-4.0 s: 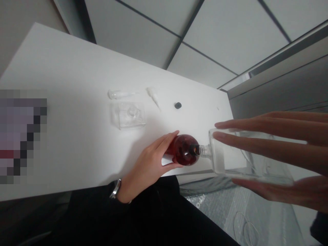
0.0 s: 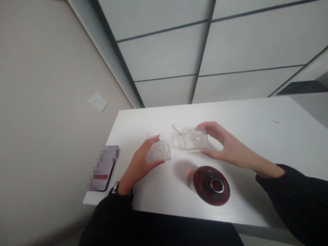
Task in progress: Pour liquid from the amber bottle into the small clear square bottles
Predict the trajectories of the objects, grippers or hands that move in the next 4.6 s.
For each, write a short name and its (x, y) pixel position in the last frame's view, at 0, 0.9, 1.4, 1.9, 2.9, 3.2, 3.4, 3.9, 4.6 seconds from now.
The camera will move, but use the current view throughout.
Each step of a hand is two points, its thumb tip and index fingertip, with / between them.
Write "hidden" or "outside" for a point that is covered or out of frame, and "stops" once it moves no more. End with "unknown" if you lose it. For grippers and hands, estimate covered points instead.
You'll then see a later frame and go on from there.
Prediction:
amber bottle: (209, 184) (209, 184) (209, 182) (214, 149) (215, 147) (215, 147) (215, 147) (215, 147) (218, 146)
clear square bottle: (192, 139) (179, 147) stops
clear square bottle: (159, 151) (160, 149) (166, 147) (159, 149) (159, 149) (157, 155) (158, 166) (187, 173) (188, 168)
left hand: (165, 160)/(159, 138) (163, 160)/(157, 136) (174, 154)/(173, 134) (169, 158)/(159, 127) (164, 157)/(157, 139) (161, 166)/(155, 147) (164, 179)/(156, 157) (192, 190)/(185, 163) (187, 182)/(184, 155)
right hand: (199, 150)/(199, 129) (224, 186)/(224, 159) (194, 186)/(203, 159) (203, 150)/(210, 135) (243, 150)/(244, 146) (241, 151)/(242, 147) (241, 149)/(244, 145) (242, 146)/(244, 142) (258, 151)/(225, 129)

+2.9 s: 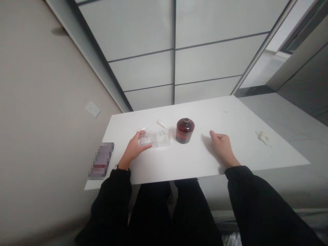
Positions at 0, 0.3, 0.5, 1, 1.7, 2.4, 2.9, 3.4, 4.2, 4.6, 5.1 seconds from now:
amber bottle: (185, 131) (185, 131) (185, 131) (185, 131) (187, 130) (194, 131) (192, 137) (195, 140) (195, 139) stops
clear square bottle: (147, 139) (146, 144) (147, 152) (168, 152) (170, 150) (170, 150) (171, 149) (172, 148) stops
left hand: (151, 145)/(145, 133) (149, 151)/(143, 139) (152, 160)/(145, 145) (172, 163)/(166, 146) (169, 160)/(167, 142) (169, 166)/(168, 140) (168, 160)/(166, 141) (169, 158)/(168, 140) stops
right hand: (207, 133)/(209, 132) (204, 134)/(207, 132) (205, 132)/(208, 130) (204, 129)/(207, 127) (201, 123)/(188, 117) (184, 143)/(187, 120) (186, 145)/(179, 126) (190, 146)/(180, 128) (191, 146)/(179, 129) (192, 144)/(181, 129) (196, 139)/(181, 127)

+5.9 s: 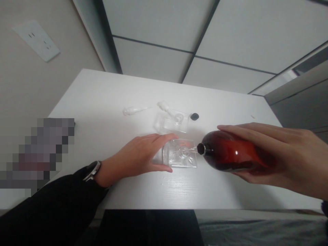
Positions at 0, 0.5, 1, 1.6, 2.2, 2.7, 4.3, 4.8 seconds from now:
amber bottle: (236, 152) (241, 152) (241, 151) (242, 152) (242, 151) (243, 152) hidden hidden
right hand: (239, 156)/(218, 128) (242, 158)/(223, 125) (242, 157)/(221, 126) (245, 159)/(223, 127) stops

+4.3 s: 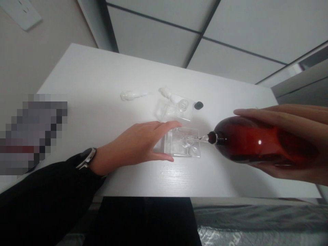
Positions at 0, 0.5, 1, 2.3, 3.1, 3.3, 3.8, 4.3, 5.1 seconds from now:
amber bottle: hidden hidden (254, 141) (249, 112) (238, 111) (236, 111) (230, 123) stops
clear square bottle: (183, 142) (183, 142) (183, 142) (140, 128) (142, 129) (142, 129) (142, 129) (138, 127) (136, 131)
crumpled white tissue: hidden hidden hidden hidden hidden hidden outside (276, 156) (150, 134)
left hand: (170, 158)/(178, 126) (171, 159)/(179, 126) (170, 158)/(180, 126) (136, 142)/(142, 113) (141, 136)/(145, 112) (152, 125)/(149, 113) (126, 104)/(116, 106) (141, 138)/(132, 107) (143, 144)/(138, 114)

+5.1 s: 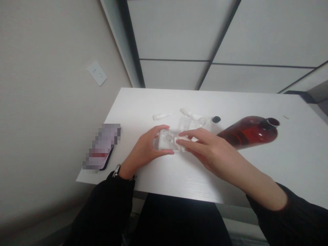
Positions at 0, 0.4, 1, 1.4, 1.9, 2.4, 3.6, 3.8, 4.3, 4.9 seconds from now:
clear square bottle: (192, 124) (192, 124) (192, 124) (192, 124) (192, 124) (192, 124) (192, 124) (192, 124) (197, 134) (192, 157)
clear square bottle: (169, 141) (168, 141) (169, 138) (166, 133) (165, 129) stops
crumpled white tissue: (181, 142) (228, 171) (324, 165) (313, 161) (318, 159) stops
left hand: (173, 151)/(168, 129) (173, 149)/(168, 129) (171, 147)/(164, 127) (170, 140)/(161, 120) (166, 139)/(148, 106) (161, 133)/(151, 109) (185, 135)/(183, 111) (206, 133)/(209, 106) (199, 141)/(202, 125) (192, 171)/(186, 144)
right hand: (189, 148)/(175, 144) (235, 174)/(226, 165) outside/(318, 162) (311, 172)/(302, 155) (169, 185)/(179, 153) (194, 180)/(200, 153) outside outside/(302, 177) outside/(292, 144) (233, 142)/(244, 117)

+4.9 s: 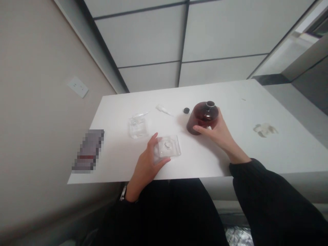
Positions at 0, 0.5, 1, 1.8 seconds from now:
amber bottle: (203, 118) (206, 135) (193, 143) (185, 140)
clear square bottle: (168, 147) (170, 149) (173, 151) (174, 152)
right hand: (192, 127)/(201, 106) (193, 146)/(199, 122) (195, 143)/(188, 128) (196, 142)/(175, 121)

